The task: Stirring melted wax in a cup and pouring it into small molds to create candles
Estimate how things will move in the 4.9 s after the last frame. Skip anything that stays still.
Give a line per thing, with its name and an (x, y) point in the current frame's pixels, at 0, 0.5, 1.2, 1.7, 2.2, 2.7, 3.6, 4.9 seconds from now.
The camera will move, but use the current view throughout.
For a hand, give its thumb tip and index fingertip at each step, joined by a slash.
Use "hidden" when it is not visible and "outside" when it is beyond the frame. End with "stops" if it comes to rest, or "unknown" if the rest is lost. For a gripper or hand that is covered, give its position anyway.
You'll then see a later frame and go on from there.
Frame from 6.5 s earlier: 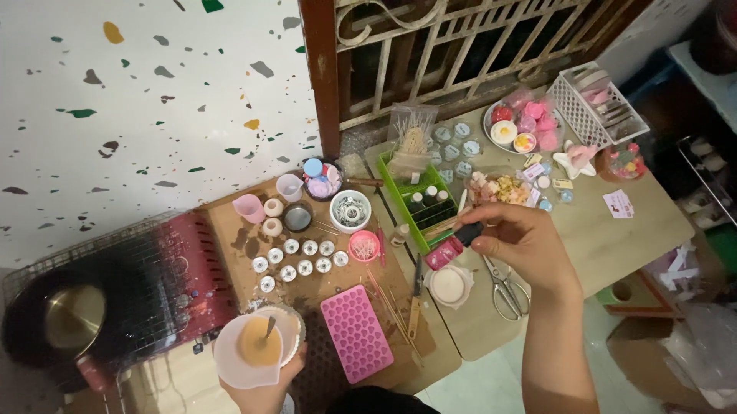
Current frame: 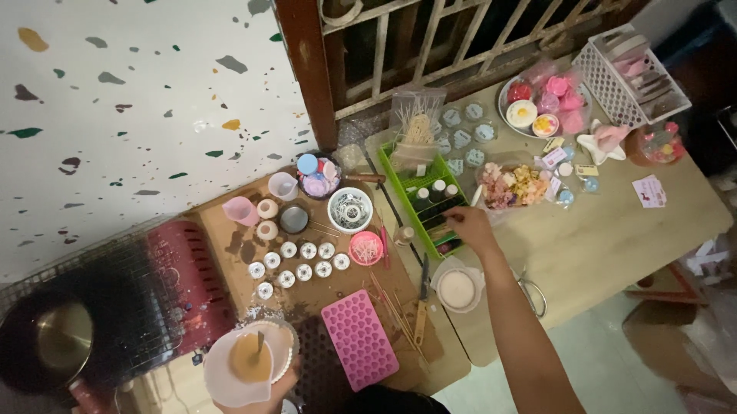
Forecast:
translucent plastic measuring cup of wax: hidden hidden (252, 373) (269, 393) (267, 399) (263, 390) (268, 380) (273, 371)
right hand: (447, 221)/(446, 217) (434, 227)/(435, 216) (428, 239)/(428, 213) (424, 226)/(425, 211) (434, 219)/(436, 204) (440, 209)/(442, 202) (441, 218)/(443, 207) (436, 203)/(438, 198)

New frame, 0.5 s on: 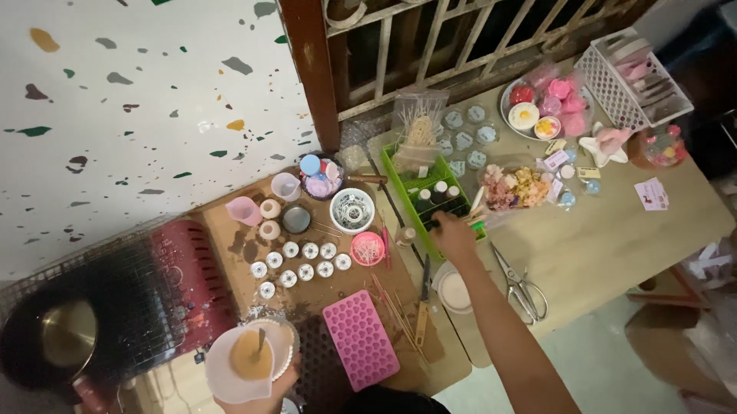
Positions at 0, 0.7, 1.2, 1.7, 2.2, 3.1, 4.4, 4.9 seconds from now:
translucent plastic measuring cup of wax: hidden (252, 377) (269, 397) (267, 403) (263, 394) (268, 384) (273, 375) (270, 378)
right hand: (434, 230)/(435, 219) (428, 242)/(428, 217) (424, 229)/(424, 214) (434, 222)/(436, 207) (440, 212)/(442, 205) (441, 221)/(443, 210) (436, 207)/(438, 201) (447, 192)/(455, 196)

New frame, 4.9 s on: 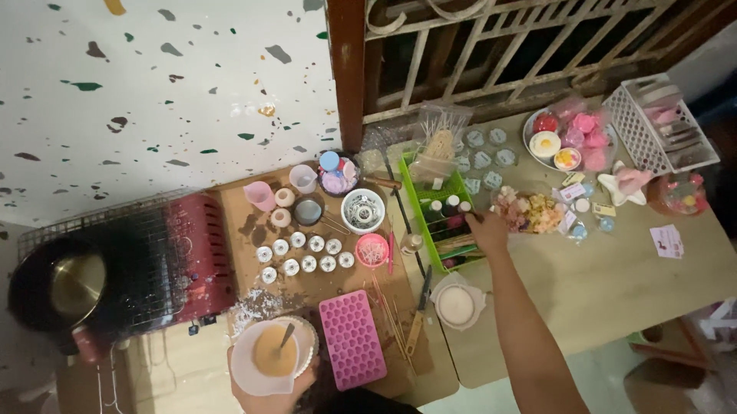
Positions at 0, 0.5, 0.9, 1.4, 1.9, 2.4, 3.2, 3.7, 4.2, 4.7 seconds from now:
translucent plastic measuring cup of wax: (272, 364) (270, 366) (267, 368) (266, 372) (275, 375) (309, 381) (306, 382) (302, 380) (296, 371) (299, 355)
metal stirring spoon: (283, 340) (283, 340) (283, 340) (283, 340) (283, 340) (309, 372) hidden hidden hidden hidden
red dye bottle with black cap: (456, 221) (461, 227) (443, 269) (419, 258) (411, 257) (419, 253) stops
right hand: (467, 212)/(474, 217) (488, 221)/(489, 226) (452, 269)/(454, 268) (415, 268)/(422, 266) (407, 273)/(410, 272) outside/(301, 409) outside outside outside outside

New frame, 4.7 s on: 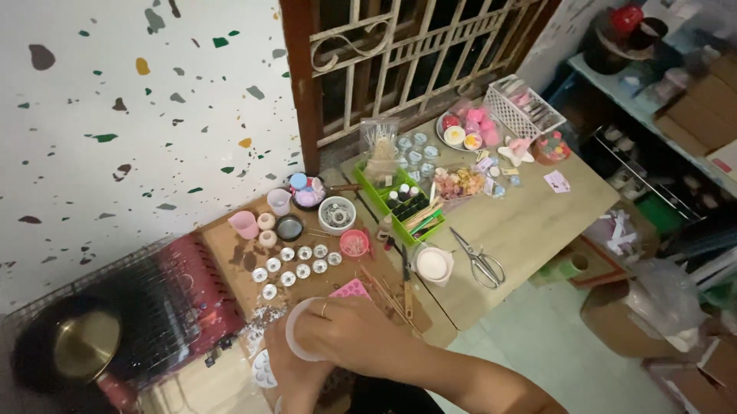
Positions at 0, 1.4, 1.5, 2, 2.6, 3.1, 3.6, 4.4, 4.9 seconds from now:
left hand: (337, 338)/(317, 312) (334, 328)/(299, 302) (325, 327)/(299, 301) (329, 331)/(305, 306) (340, 335)/(300, 303) (336, 333)/(293, 305) (339, 336)/(296, 313) (336, 343)/(285, 314) (339, 343)/(287, 314)
right hand: (307, 342)/(306, 335) (305, 329)/(306, 324) (305, 338)/(305, 333) (305, 336)/(305, 328) (306, 331)/(307, 325) (308, 323)/(301, 312) (303, 331)/(295, 319) (306, 336)/(292, 325) (302, 331)/(294, 325)

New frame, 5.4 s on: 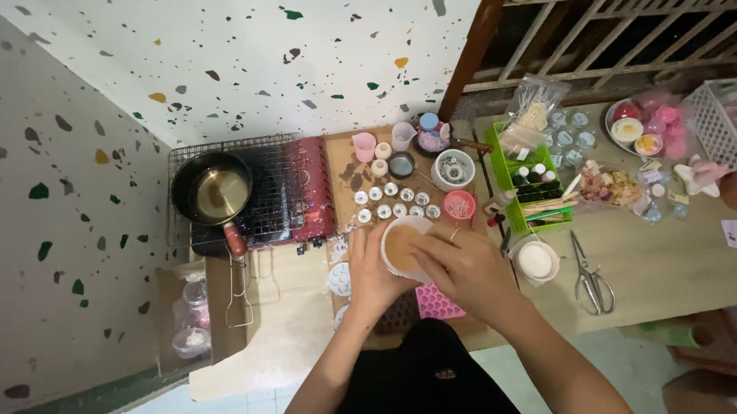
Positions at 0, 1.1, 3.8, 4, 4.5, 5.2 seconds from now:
translucent plastic measuring cup of wax: (407, 247) (390, 262) (404, 196) (376, 173) (349, 183) (379, 231)
metal stirring spoon: hidden (389, 247) hidden (386, 147) (354, 181) (384, 228)
left hand: (429, 270)/(393, 222) (405, 284)/(375, 238) (423, 237)/(384, 148) (393, 206)/(358, 135) (366, 208)/(339, 170) (392, 253)/(371, 219)
right hand: (415, 250)/(415, 254) (412, 270)/(405, 255) (466, 257)/(451, 243) (422, 191)/(400, 166) (369, 176)/(364, 176) (399, 226)/(396, 225)

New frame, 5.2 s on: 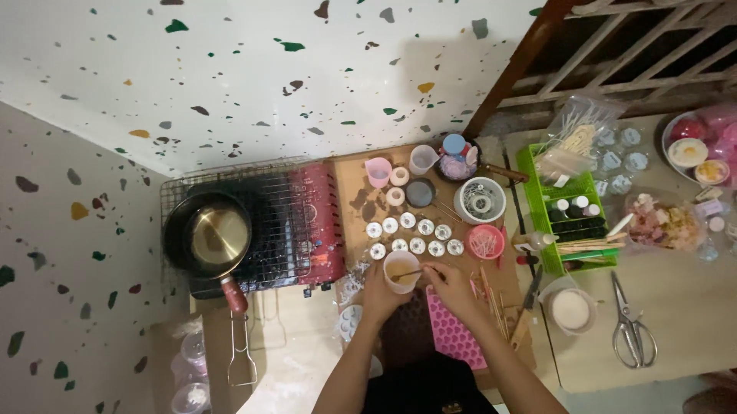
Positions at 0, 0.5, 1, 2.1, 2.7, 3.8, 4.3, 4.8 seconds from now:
small clear bottle with white label: (531, 241) (531, 241) (540, 239) (478, 279) (434, 274) (380, 271) (389, 272) (389, 273)
clear plastic dropper: hidden hidden hidden (508, 256) (519, 253) (417, 279) (443, 269) (442, 264)
left hand: (415, 294)/(392, 256) (414, 280)/(397, 250) (406, 300)/(373, 258) (478, 290)/(471, 251) (428, 285)/(423, 256) (381, 285)/(373, 261) stops
right hand: (425, 272)/(420, 268) (425, 273)/(419, 265) (538, 233)/(564, 233) (489, 271)/(494, 253) (530, 258)/(533, 249) (424, 290)/(419, 283) (474, 263)/(465, 266) (470, 262)/(461, 260)

